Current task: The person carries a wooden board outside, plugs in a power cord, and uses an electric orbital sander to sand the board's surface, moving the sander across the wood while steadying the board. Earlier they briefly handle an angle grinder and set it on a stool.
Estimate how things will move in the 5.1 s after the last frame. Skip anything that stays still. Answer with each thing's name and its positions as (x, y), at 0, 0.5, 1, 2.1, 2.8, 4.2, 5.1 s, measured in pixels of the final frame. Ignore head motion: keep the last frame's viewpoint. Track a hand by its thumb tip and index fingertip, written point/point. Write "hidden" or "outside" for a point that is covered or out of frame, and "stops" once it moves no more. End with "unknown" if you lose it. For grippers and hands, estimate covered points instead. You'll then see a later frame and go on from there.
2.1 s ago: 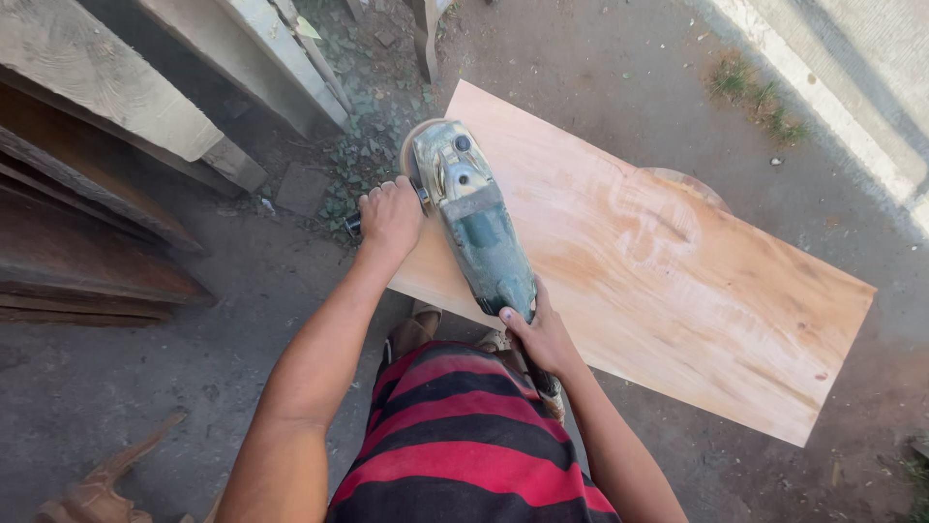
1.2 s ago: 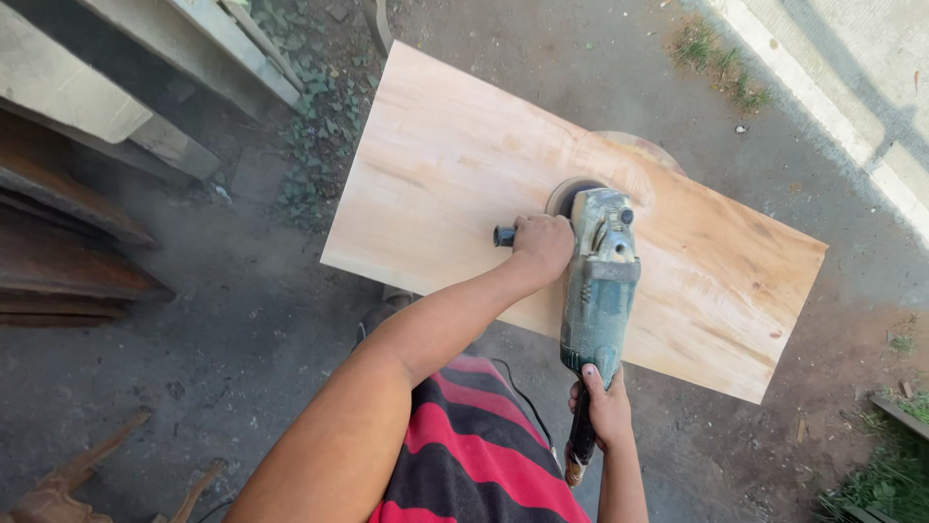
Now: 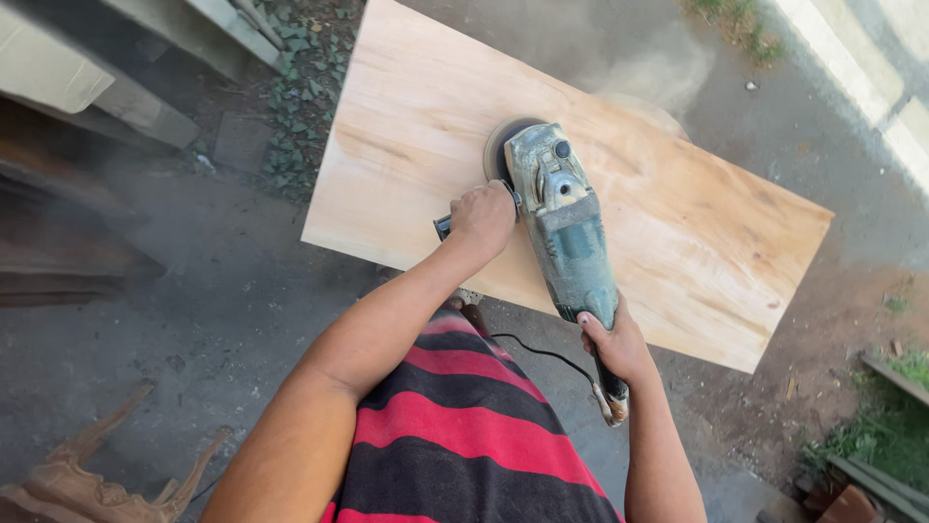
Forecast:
teal corded disc sander (angle grinder): (568, 232) (603, 272) (492, 201) (548, 209) (517, 172) (427, 103) (649, 217)
left hand: (498, 205)/(492, 199) (569, 220)/(561, 214) (432, 158)/(426, 149) (489, 164)/(484, 156) (443, 143)/(436, 136) (349, 75)/(343, 71) (608, 157)/(604, 150)
right hand: (579, 316)/(602, 285) (583, 346)/(608, 333) (494, 284)/(528, 264) (544, 291)/(560, 279) (529, 257)/(557, 235) (458, 198)/(493, 174) (623, 293)/(624, 291)

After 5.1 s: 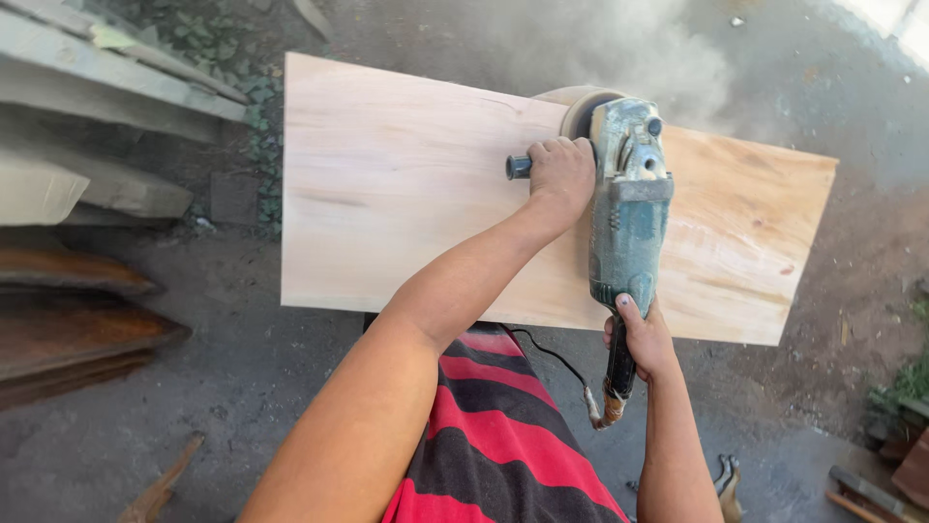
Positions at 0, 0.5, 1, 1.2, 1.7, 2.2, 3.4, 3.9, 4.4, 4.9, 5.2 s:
teal corded disc sander (angle grinder): (631, 211) (397, 155) (520, 181) (595, 200) (715, 242) (678, 240) (666, 228) (663, 200) (794, 228) (804, 238) (725, 222)
left hand: (576, 158)/(571, 151) (312, 151)/(309, 158) (459, 155)/(441, 148) (541, 173)/(526, 160) (683, 196)/(672, 181) (653, 194)/(642, 178) (625, 200)/(616, 175) (613, 161)/(605, 162) (754, 192)/(745, 174) (769, 189)/(757, 179) (675, 189)/(659, 190)
right hand: (620, 294)/(623, 289) (430, 251)/(459, 239) (535, 281)/(572, 252) (596, 297)/(621, 276) (704, 317)/(711, 307) (653, 321)/(668, 309) (652, 335)/(692, 299) (662, 289)/(688, 267) (796, 303)/(806, 293) (799, 309)/(800, 305) (736, 307)/(755, 292)

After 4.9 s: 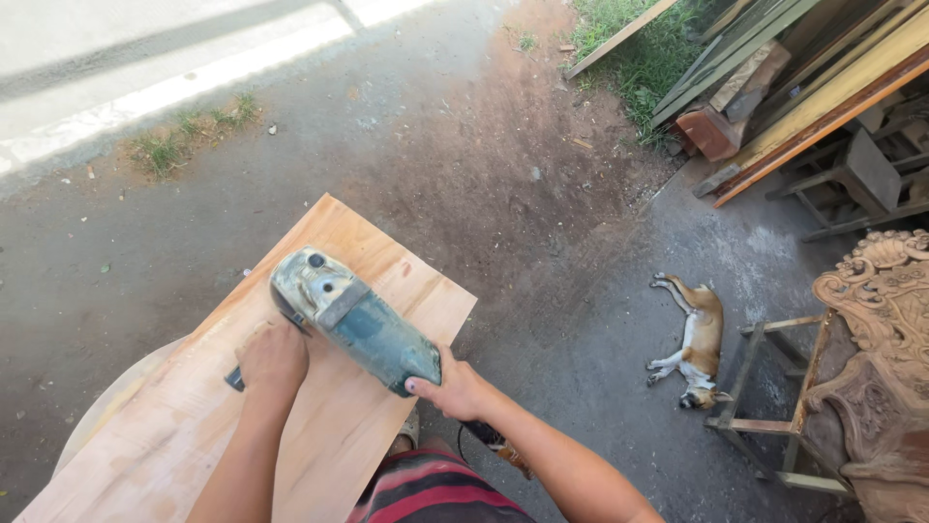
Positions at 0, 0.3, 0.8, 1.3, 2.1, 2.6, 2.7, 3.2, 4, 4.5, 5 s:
teal corded disc sander (angle grinder): (357, 321) (290, 401) (337, 328) (377, 299) (260, 437) (352, 339) (357, 333) (383, 321) (249, 477) (327, 345) (304, 377)
left hand: (287, 332)/(277, 331) (227, 435)/(221, 449) (274, 353)/(267, 356) (307, 304)/(307, 303) (198, 467)/(185, 469) (282, 371)/(280, 367) (287, 361)/(287, 357) (309, 328)/(306, 322) outside (252, 375)/(246, 375) (231, 403)/(225, 402)
right hand: (410, 385)/(434, 345) (367, 465)/(389, 395) (395, 389)/(421, 340) (417, 364)/(444, 334) (335, 499)/(355, 423) (410, 396)/(428, 351) (415, 389)/(433, 343) (430, 377)/(448, 341) outside/(344, 450) (395, 394)/(401, 345) (367, 439)/(377, 392)

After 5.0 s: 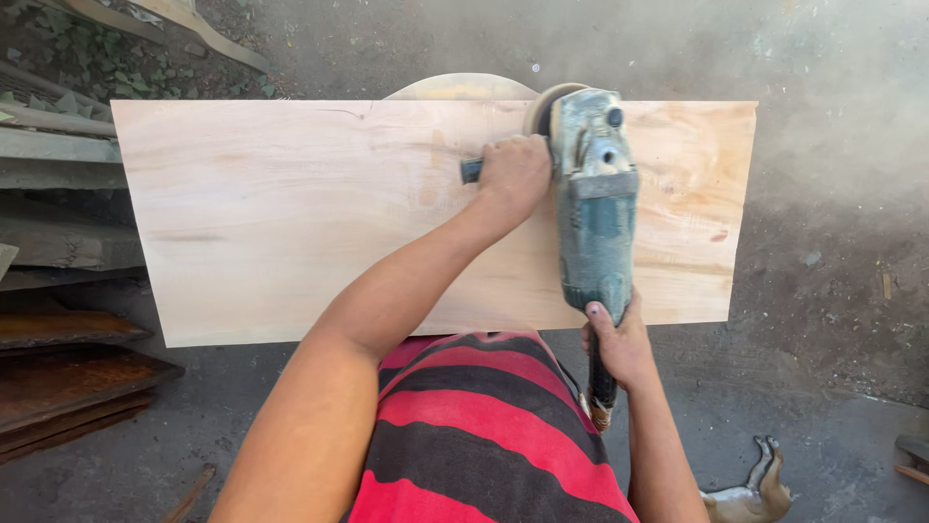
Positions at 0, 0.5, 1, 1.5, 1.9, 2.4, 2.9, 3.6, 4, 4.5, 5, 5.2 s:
teal corded disc sander (angle grinder): (599, 208) (491, 202) (706, 213) (713, 234) (679, 208) (676, 207) (660, 244) (685, 233) (724, 287) (702, 269) (738, 235) (713, 255)
left hand: (533, 162)/(529, 156) (412, 186)/(408, 175) (635, 165)/(631, 155) (658, 175)/(655, 176) (615, 155)/(610, 153) (609, 154)/(605, 148) (601, 191)/(600, 181) (619, 178)/(614, 177) (672, 226)/(665, 220) (648, 206)/(643, 203) (688, 179)/(678, 171) (666, 196)/(658, 191)
right hand: (591, 304)/(620, 280) (519, 300)/(566, 258) (692, 304)/(720, 287) (689, 325)/(725, 312) (673, 313)/(707, 292) (679, 310)/(710, 289) (660, 341)/(688, 320) (680, 335)/(707, 313) (701, 378)/(726, 360) (685, 357)/(711, 335) (722, 330)/(748, 316) (696, 346)/(720, 331)

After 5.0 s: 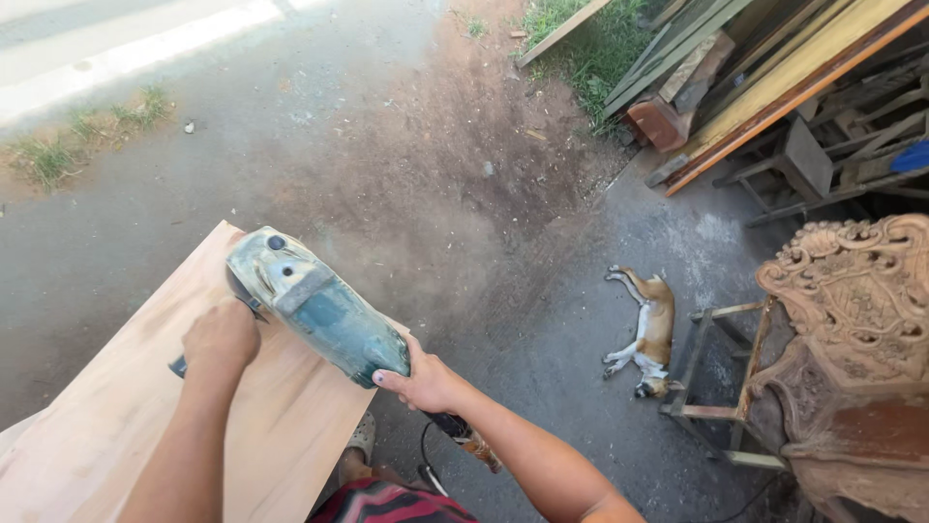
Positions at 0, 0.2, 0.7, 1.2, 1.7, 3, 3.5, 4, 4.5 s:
teal corded disc sander (angle grinder): (319, 307) (325, 333) (173, 506) (213, 461) (324, 357) (234, 451) (290, 450) outside outside
left hand: (244, 318)/(240, 316) (246, 344)/(244, 342) outside outside (247, 393)/(237, 394) outside outside outside outside
right hand: (376, 377)/(398, 330) (381, 404)/(401, 357) outside/(279, 476) (315, 487)/(319, 412) (399, 398)/(397, 363) (337, 450)/(322, 408) (342, 470)/(328, 436) outside outside

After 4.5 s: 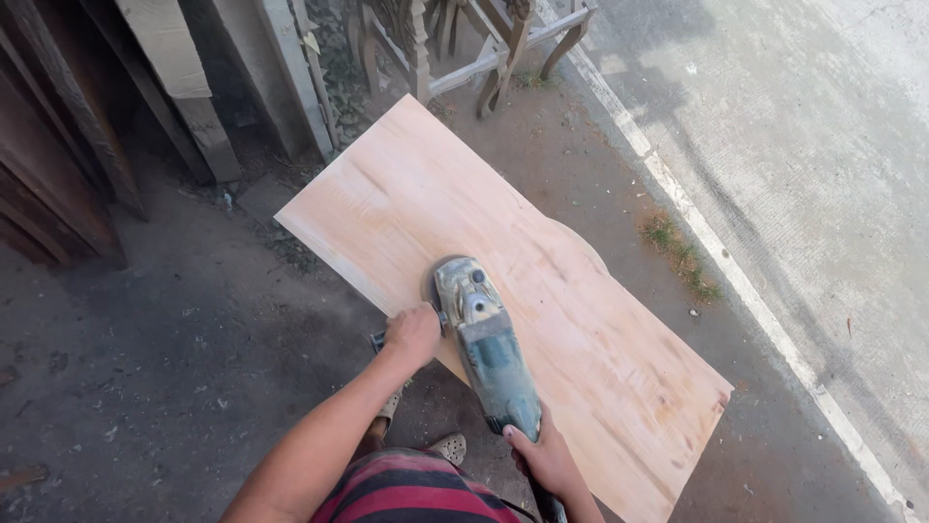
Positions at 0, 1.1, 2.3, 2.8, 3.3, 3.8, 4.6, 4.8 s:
teal corded disc sander (angle grinder): (489, 347) (534, 414) (485, 399) (390, 310) (403, 284) (472, 374) (379, 301) (355, 272)
left hand: (427, 326)/(423, 321) (486, 370)/(485, 359) (441, 347)/(437, 344) (332, 281)/(330, 281) (346, 260)/(343, 260) (418, 339)/(415, 334) (323, 268)/(322, 271) (292, 248)/(295, 249)
right hand: (506, 429)/(529, 397) (514, 475)/(535, 460) (470, 482)/(488, 475) (390, 387)/(419, 369) (409, 361)/(439, 342) (466, 457)/(483, 450) (374, 380)/(407, 367) (353, 350)/(391, 335)

